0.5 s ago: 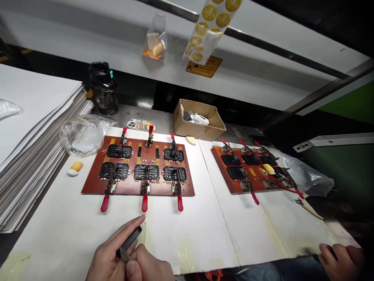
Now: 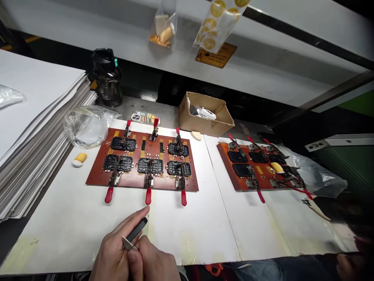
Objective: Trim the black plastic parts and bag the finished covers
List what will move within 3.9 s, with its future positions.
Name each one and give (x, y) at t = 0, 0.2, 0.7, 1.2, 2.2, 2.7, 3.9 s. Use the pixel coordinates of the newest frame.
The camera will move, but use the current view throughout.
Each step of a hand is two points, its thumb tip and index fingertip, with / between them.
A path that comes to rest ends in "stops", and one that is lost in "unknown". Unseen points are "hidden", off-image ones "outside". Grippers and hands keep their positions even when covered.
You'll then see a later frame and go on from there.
black plastic cover: (136, 232) (135, 231) (129, 237) (133, 230) (137, 234) (137, 230) (135, 235)
slim metal utility knife: hidden hidden (169, 209) (164, 209) (165, 214) (132, 245) (163, 222)
left hand: (140, 230)/(146, 209) (139, 230)/(145, 209) (135, 228)/(143, 210) (137, 226)/(144, 210) (145, 229)/(154, 218) (144, 225)/(150, 211) (137, 229)/(149, 214)

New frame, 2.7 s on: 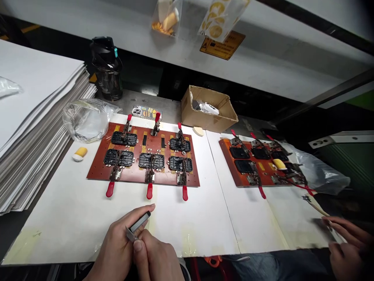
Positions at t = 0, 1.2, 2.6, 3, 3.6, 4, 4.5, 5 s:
black plastic cover: (138, 224) (137, 229) (128, 221) (128, 223) (129, 224) (129, 233) (128, 232) (130, 234)
slim metal utility knife: (134, 238) (165, 216) (174, 218) stops
yellow tool with white tip: (80, 154) (80, 154) (106, 210) (149, 226) (136, 246) (134, 246) (145, 216) (143, 251)
left hand: (146, 219)/(151, 205) (139, 223)/(151, 208) (110, 219)/(108, 202) (126, 240)/(131, 211) (124, 235)/(131, 204) (124, 245)/(133, 209) (128, 246)/(134, 210) (129, 248)/(133, 211)
right hand: (136, 239)/(134, 254) (164, 210)/(158, 232) (137, 244)/(135, 223) (144, 232)/(144, 221) (138, 250)/(133, 235) (137, 252)/(135, 234) (147, 225)/(145, 214) (141, 252)/(138, 235)

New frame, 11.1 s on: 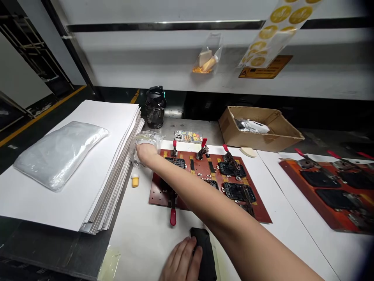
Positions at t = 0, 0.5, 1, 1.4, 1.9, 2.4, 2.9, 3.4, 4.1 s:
black plastic cover: (203, 254) (206, 254) (209, 254) (209, 254) (209, 254) outside (208, 280) (214, 260) outside
small clear plastic bag: hidden (188, 264) outside outside outside (175, 262) (167, 268) (172, 270) outside
left hand: outside/(202, 251) (168, 242)/(165, 236) (195, 265)/(192, 260) (206, 278)/outside outside (174, 260)/(172, 275) (174, 260)/(172, 280) (172, 257)/(169, 278) outside

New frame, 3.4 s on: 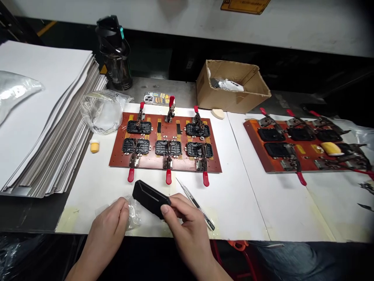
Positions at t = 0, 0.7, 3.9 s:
black plastic cover: (152, 200) (148, 230) outside
small clear plastic bag: (126, 213) (143, 227) outside
left hand: (127, 204)/(124, 219) (139, 228)/(142, 238) outside
right hand: (163, 205)/(161, 216) (148, 229)/(158, 242) (108, 260)/(113, 246)

